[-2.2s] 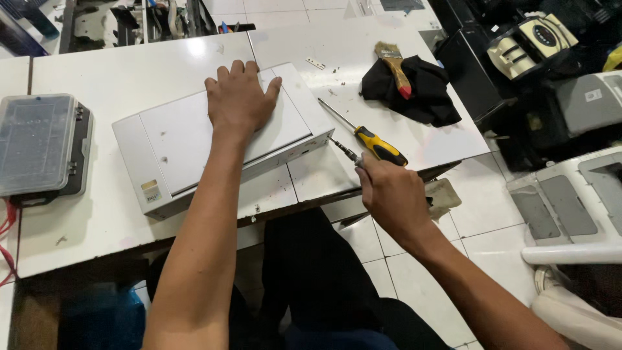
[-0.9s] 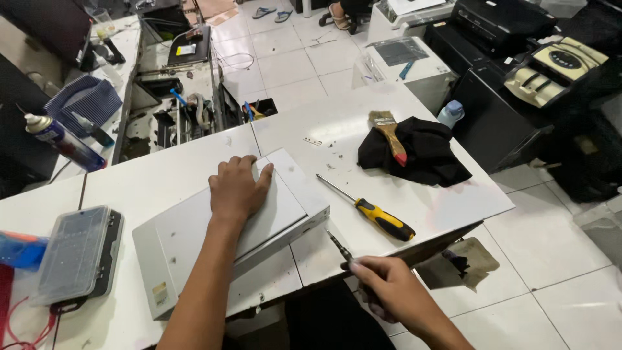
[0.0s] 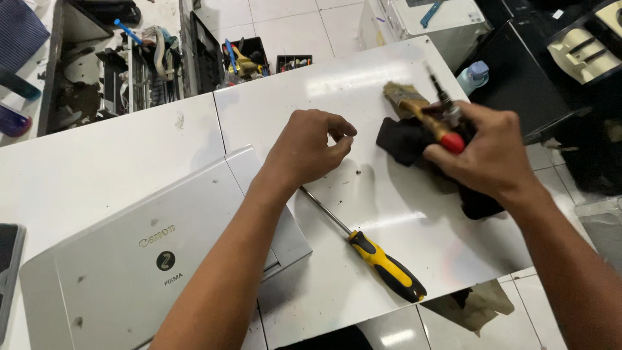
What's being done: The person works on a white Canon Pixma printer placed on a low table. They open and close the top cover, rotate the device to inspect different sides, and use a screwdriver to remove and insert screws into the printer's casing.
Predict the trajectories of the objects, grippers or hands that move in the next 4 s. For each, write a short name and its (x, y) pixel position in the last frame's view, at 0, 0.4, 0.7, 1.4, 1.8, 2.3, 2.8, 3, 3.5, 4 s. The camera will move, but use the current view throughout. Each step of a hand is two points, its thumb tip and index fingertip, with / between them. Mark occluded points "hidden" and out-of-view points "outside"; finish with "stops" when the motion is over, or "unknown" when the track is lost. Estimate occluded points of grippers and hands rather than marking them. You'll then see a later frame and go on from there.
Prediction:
black and silver precision screwdriver: (451, 111) (497, 56) (560, 22) (555, 84) (421, 181) (425, 176) (429, 186) (429, 193) outside outside
paintbrush with red-tipped handle: (426, 117) (470, 77) (547, 40) (489, 95) (410, 160) (413, 157) (419, 160) stops
black cloth: (428, 151) (456, 131) (475, 104) (440, 146) (415, 176) (425, 170) stops
tiny metal screw: hidden hidden hidden hidden hidden hidden hidden (342, 286) outside outside
left hand: (345, 147)/(356, 144) (353, 179)/(352, 181) (335, 120)/(335, 121) (316, 149)/(321, 150) (327, 167)/(336, 161) (324, 162)/(319, 161) (349, 216)/(346, 214) (344, 296)/(345, 287) outside outside
right hand: (429, 153)/(435, 122) (466, 94)/(456, 80) (523, 84)/(550, 59) (496, 135)/(497, 87) (423, 211)/(409, 166) (422, 209)/(417, 166) (427, 242)/(422, 172) (420, 237)/(428, 180) outside outside

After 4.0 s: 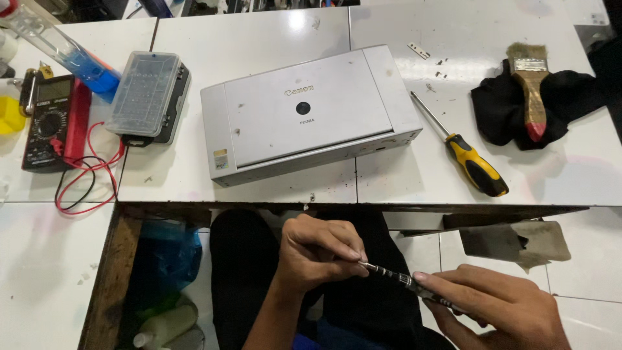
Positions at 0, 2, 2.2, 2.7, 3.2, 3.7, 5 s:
black and silver precision screwdriver: (413, 284) (360, 330) (362, 336) (410, 275) (449, 214) (444, 186) (434, 185)
tiny metal screw: (362, 262) (331, 321) (333, 324) (385, 233) (424, 166) (422, 145) hidden
left hand: (367, 282)/(356, 267) (325, 328)/(326, 316) (329, 328)/(329, 320) (385, 236)/(388, 233) (429, 227)/(420, 200) (364, 51)/(361, 48) (420, 170)/(425, 177)
right hand: (427, 300)/(418, 279) (374, 342)/(364, 327) outside/(370, 334) (408, 293)/(414, 272) (445, 232)/(451, 213) (440, 201)/(444, 185) (435, 194)/(451, 191)

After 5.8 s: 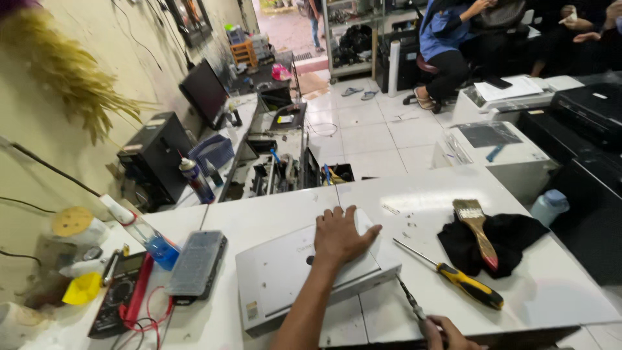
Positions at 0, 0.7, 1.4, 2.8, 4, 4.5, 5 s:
right hand: (432, 329)/(430, 327) (424, 323)/(429, 306) (409, 324)/(418, 310) (425, 313)/(417, 313) (422, 323)/(432, 299) (423, 310)/(416, 320) (431, 325)/(417, 335)

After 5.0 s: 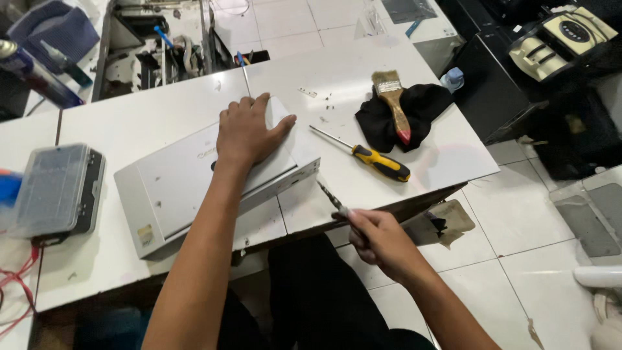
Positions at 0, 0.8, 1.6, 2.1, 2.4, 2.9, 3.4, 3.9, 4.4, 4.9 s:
white Canon Pixma printer: (217, 176) (217, 176) (217, 176) (217, 176) (217, 176) (217, 176) (217, 176) (217, 176) (217, 176) (231, 169)
black and silver precision screwdriver: (343, 210) (391, 233) (387, 231) (334, 294) (328, 306) outside (300, 339) (301, 335) (263, 286) (218, 296)
tiny metal screw: hidden (333, 112) (311, 136) (281, 274) (270, 291) outside (259, 334) (261, 314) (221, 263) (175, 277)
left hand: (293, 122)/(268, 103) (332, 118)/(330, 121) (309, 144)/(301, 120) (278, 286)/(268, 256) (270, 306)/(260, 280) outside/(261, 346) (266, 344)/(260, 333) (263, 341)/(249, 305) (139, 216)/(120, 178) (139, 192)/(130, 175)
right hand: (350, 217)/(337, 228) (398, 243)/(386, 244) (393, 247)/(382, 245) (344, 314)/(330, 280) (338, 326)/(325, 293) outside/(311, 334) outside/(296, 334) outside/(292, 333) (268, 303)/(262, 290) (223, 312)/(218, 297)

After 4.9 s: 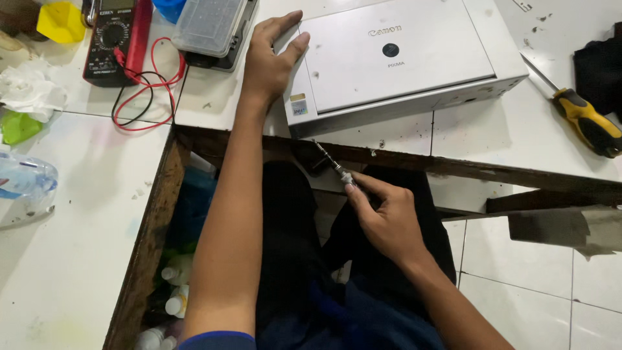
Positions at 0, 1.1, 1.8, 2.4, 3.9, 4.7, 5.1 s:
black and silver precision screwdriver: (346, 178) (328, 191) (337, 186) (353, 180) (352, 192) (351, 191) (340, 175)
tiny metal screw: (314, 141) (309, 149) (312, 149) (319, 149) (322, 155) (322, 154) (313, 139)
left hand: (305, 41)/(300, 20) (304, 52)/(290, 30) (304, 54)/(296, 34) (299, 56)/(290, 38) (298, 62)/(290, 44) (297, 62)/(295, 49) (295, 45)/(292, 32)
right hand: (349, 194)/(343, 180) (329, 205)/(322, 201) (333, 201)/(342, 194) (362, 193)/(362, 190) (346, 207)/(354, 199) (347, 209)/(353, 195) (338, 189)/(340, 180)

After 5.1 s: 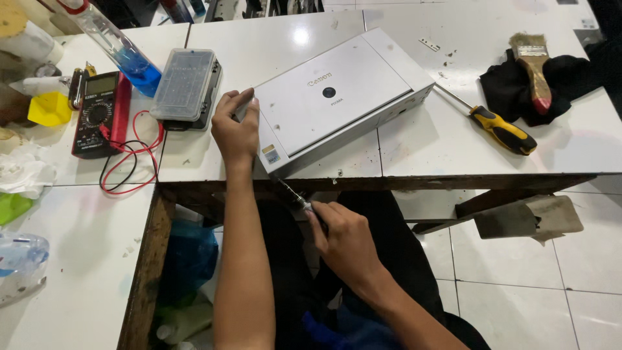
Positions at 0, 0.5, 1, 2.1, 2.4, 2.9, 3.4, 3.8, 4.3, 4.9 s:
black and silver precision screwdriver: (307, 206) (323, 206) (322, 207) (321, 207) (342, 204) (341, 208) (338, 214) (338, 211) (337, 211) (342, 222)
tiny metal screw: (279, 179) (290, 183) (288, 181) (295, 180) (304, 181) (307, 183) (307, 182) (308, 183) (307, 182) hidden
left hand: (254, 103)/(251, 92) (253, 112)/(249, 100) (253, 113)/(250, 102) (253, 113)/(246, 100) (272, 114)/(250, 103) (315, 80)/(296, 58) (317, 84)/(298, 62) (318, 85)/(298, 63) (319, 83)/(298, 62) (324, 86)/(305, 66)
right hand: (307, 219)/(309, 211) (328, 224)/(326, 211) (325, 227)/(326, 210) (327, 229)/(326, 205) (346, 220)/(350, 202) (347, 212)/(343, 207) (338, 227)/(342, 215) (339, 222)/(340, 212) (334, 226)/(339, 214) (344, 235)/(343, 222)

